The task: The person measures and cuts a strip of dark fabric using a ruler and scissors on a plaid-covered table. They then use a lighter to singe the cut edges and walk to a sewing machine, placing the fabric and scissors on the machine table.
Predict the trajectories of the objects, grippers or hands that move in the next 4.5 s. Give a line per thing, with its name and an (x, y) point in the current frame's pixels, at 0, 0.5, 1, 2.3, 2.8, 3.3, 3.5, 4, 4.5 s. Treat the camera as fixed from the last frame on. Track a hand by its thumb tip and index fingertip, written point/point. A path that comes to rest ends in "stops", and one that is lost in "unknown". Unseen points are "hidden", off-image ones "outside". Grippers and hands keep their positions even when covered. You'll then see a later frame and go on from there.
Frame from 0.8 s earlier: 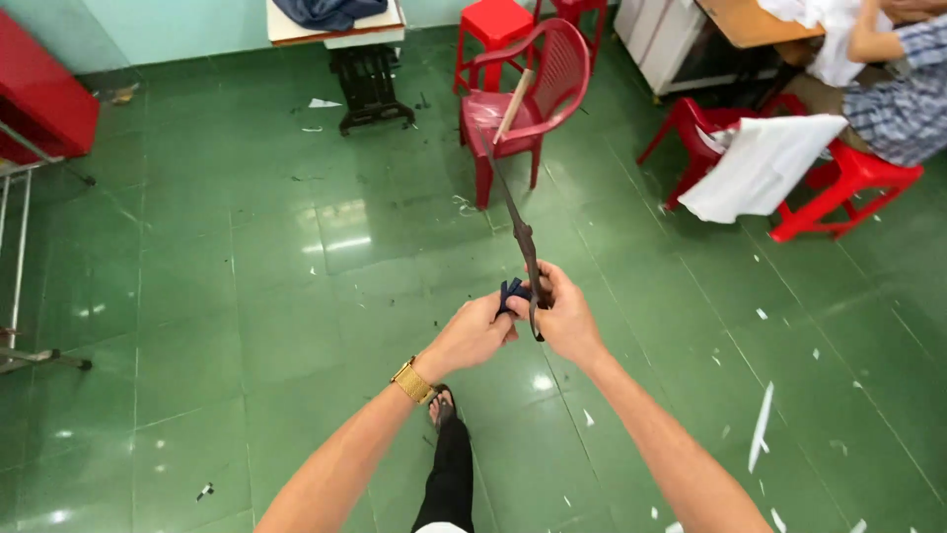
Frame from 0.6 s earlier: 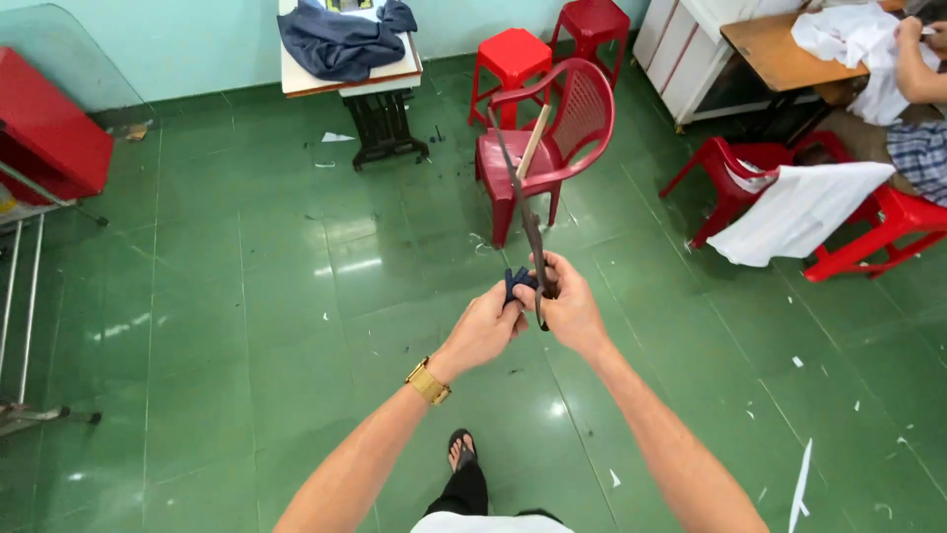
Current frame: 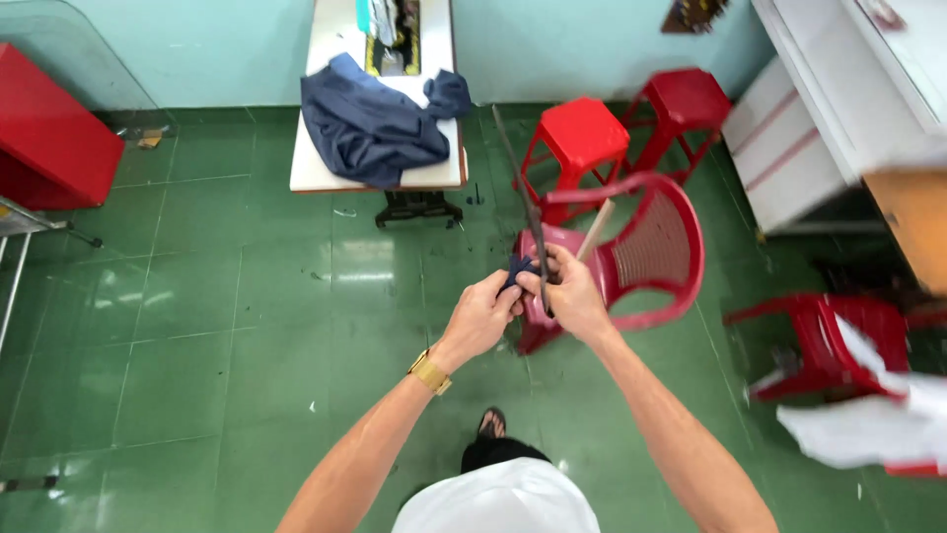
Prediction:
large dark tailor's scissors: (533, 222) (487, 14) outside outside stops
small dark navy fabric strip: (518, 272) (477, 63) outside (443, 24) (470, 91) (443, 23) (441, 26) (425, 36) (428, 40)
left hand: (516, 290)/(520, 299) (476, 71)/(478, 81) outside (440, 24)/(441, 27) (466, 96)/(467, 96) (438, 25)/(439, 29) (439, 29)/(438, 31) (427, 43)/(425, 44) (431, 44)/(425, 40)
right hand: (520, 275)/(535, 246) (481, 58)/(489, 51) outside outside unknown

